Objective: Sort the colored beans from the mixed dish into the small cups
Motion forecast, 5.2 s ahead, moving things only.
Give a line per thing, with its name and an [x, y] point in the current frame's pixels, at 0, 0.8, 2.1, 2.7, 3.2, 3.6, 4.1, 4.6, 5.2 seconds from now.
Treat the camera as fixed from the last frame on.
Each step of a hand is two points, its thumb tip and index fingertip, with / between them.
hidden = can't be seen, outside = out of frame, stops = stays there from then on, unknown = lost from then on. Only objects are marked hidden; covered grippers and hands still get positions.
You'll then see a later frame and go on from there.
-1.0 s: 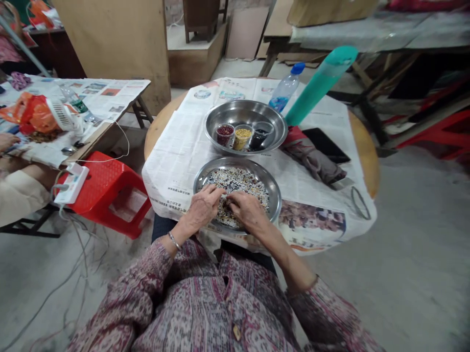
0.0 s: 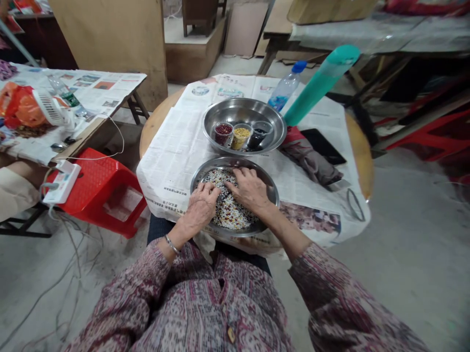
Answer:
left hand: [212, 198]/[219, 194] [208, 199]/[217, 192] [206, 199]/[220, 188] [205, 198]/[217, 176] [206, 198]/[220, 181] [207, 196]/[219, 181] [212, 196]/[220, 184] [210, 196]/[220, 182] [204, 198]/[219, 174]
right hand: [227, 181]/[231, 170] [237, 197]/[232, 195] [225, 213]/[222, 201] [208, 200]/[204, 188] [239, 197]/[233, 193] [225, 191]/[226, 184] [228, 210]/[221, 209] [225, 195]/[218, 193] [221, 186]/[218, 183]

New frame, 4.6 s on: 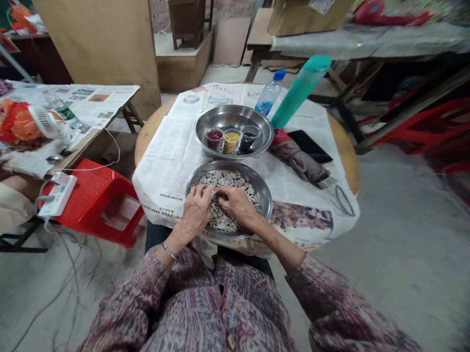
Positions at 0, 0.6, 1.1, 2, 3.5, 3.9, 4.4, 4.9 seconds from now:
left hand: [205, 200]/[215, 186] [200, 203]/[212, 179] [201, 202]/[213, 182] [206, 201]/[216, 195] [207, 202]/[203, 213] [207, 202]/[204, 213] [208, 202]/[205, 212] [207, 202]/[207, 210]
right hand: [221, 198]/[213, 197] [216, 191]/[213, 188] [215, 213]/[207, 209] [230, 218]/[223, 210] [248, 225]/[249, 234] [224, 185]/[219, 178] [225, 201]/[220, 203] [223, 157]/[221, 159]

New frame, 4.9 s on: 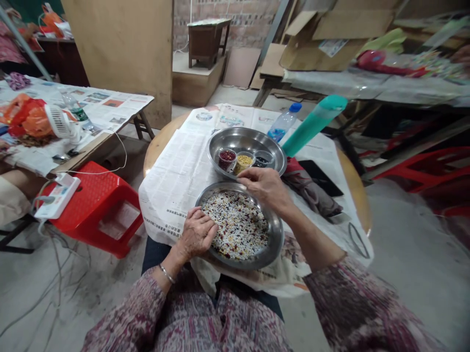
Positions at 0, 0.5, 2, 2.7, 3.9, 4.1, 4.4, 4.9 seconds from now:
red bean: [238, 177] [225, 156] hidden hidden hidden hidden hidden hidden
left hand: [218, 225]/[216, 233] [217, 226]/[217, 233] [222, 231]/[223, 218] [243, 229]/[249, 211] [237, 223]/[240, 212] [239, 224]/[245, 226] [248, 252]/[251, 255] [229, 204]/[232, 206]
right hand: [239, 179]/[236, 181] [228, 156]/[226, 155] [234, 216]/[234, 209] [260, 231]/[251, 215] [265, 231]/[255, 215] [266, 231]/[256, 215] [271, 228]/[261, 214] [269, 227]/[260, 214]

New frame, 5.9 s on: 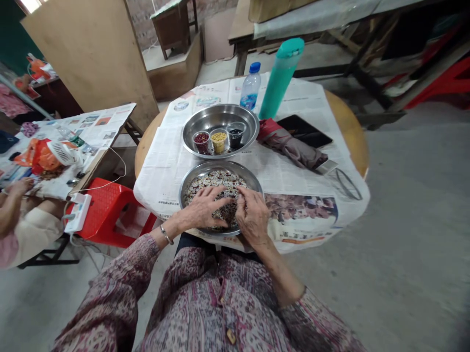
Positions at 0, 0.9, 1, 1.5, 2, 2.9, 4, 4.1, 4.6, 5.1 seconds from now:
left hand: [226, 222]/[230, 201] [221, 207]/[227, 207] [222, 198]/[229, 201] [239, 212]/[247, 194] [209, 202]/[210, 202] [201, 202]/[205, 200] [207, 205]/[208, 205] stops
right hand: [241, 197]/[235, 187] [238, 198]/[232, 189] [239, 198]/[233, 189] [245, 198]/[238, 186] [234, 200]/[229, 192] [205, 202]/[196, 193] [227, 195]/[222, 195] [220, 198]/[217, 199] [219, 142]/[217, 143] [221, 139]/[220, 141]

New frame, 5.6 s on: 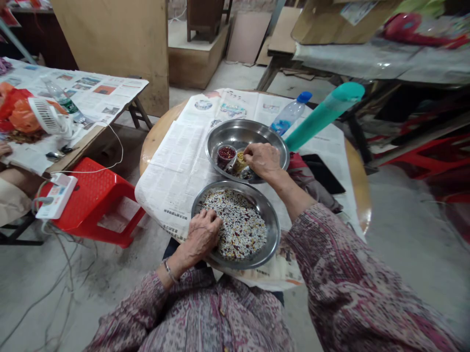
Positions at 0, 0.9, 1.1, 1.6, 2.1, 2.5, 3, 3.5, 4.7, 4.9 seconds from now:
left hand: [219, 226]/[220, 227] [210, 222]/[222, 215] [212, 218]/[218, 210] [211, 217]/[219, 211] [209, 219]/[219, 210] [209, 220]/[219, 213] [208, 220]/[219, 213] [213, 221]/[220, 216] [231, 243]/[232, 223] [237, 241]/[242, 238]
right hand: [245, 155]/[242, 155] [229, 210]/[224, 205] [210, 228]/[208, 219] [228, 213]/[231, 204] [223, 210]/[225, 198] [233, 216]/[227, 218] [226, 223]/[219, 221] [250, 231]/[238, 223] [261, 235]/[250, 225] [261, 234]/[251, 225]

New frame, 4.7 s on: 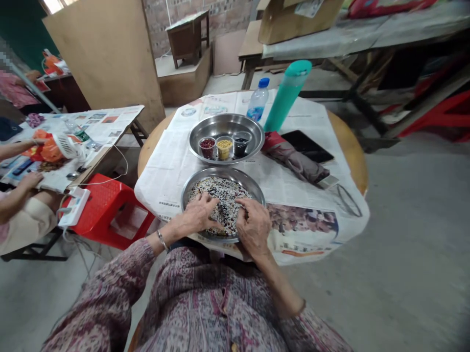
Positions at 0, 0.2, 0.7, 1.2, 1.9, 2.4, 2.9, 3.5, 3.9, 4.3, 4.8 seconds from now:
left hand: [222, 224]/[220, 205] [227, 221]/[232, 218] [216, 202]/[217, 196] [205, 214]/[210, 213] [200, 211]/[205, 212] [199, 209]/[204, 208] [198, 207]/[204, 208] [198, 205]/[205, 207] [198, 206]/[205, 207] [197, 206]/[205, 207] [196, 202]/[200, 192]
right hand: [244, 208]/[234, 202] [243, 207]/[235, 201] [233, 210]/[232, 202] [219, 212]/[223, 199] [211, 225]/[204, 219] [223, 216]/[223, 207] [219, 194]/[215, 194] [228, 205]/[227, 205] [218, 217]/[210, 214] [216, 201]/[214, 194] [198, 214]/[196, 214]

